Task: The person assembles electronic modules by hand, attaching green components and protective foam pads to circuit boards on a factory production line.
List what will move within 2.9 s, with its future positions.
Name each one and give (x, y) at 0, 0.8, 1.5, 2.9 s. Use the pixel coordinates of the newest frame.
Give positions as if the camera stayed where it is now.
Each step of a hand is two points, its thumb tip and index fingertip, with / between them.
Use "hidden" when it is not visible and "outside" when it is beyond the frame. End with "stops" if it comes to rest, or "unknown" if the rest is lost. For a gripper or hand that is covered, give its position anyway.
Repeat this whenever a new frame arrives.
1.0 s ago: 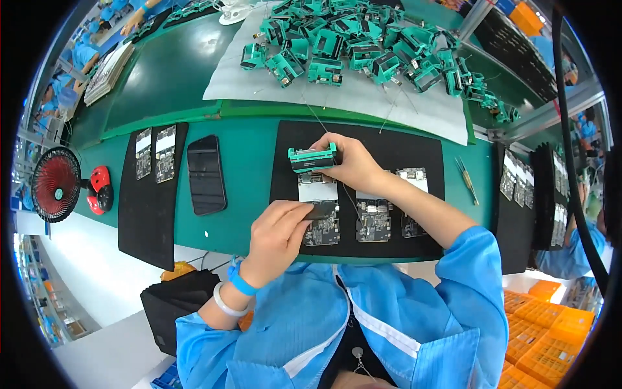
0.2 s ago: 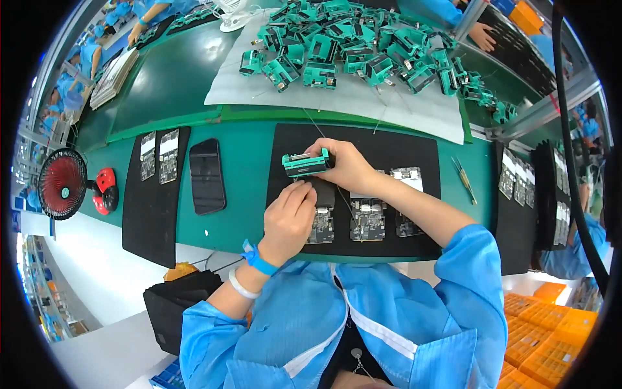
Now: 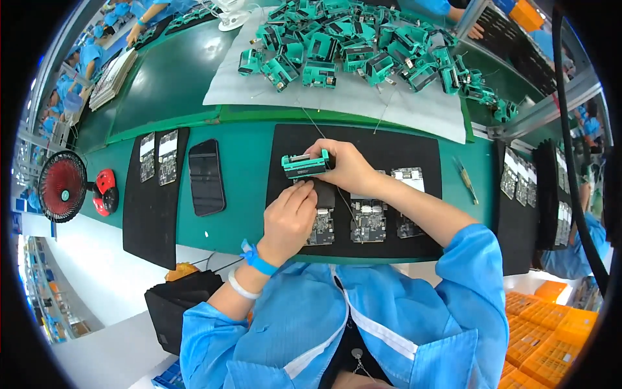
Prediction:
green plastic component with wire: (379, 67) (380, 70) (400, 150) (359, 161)
black foam pad: (324, 194) (325, 191) (392, 181) (366, 251)
left hand: (310, 203)/(313, 194) (310, 207)/(316, 197) (382, 190)/(388, 179) (360, 255)/(348, 247)
right hand: (311, 175)/(314, 162) (379, 65)/(384, 61) (407, 182)/(414, 152) (360, 173)/(365, 159)

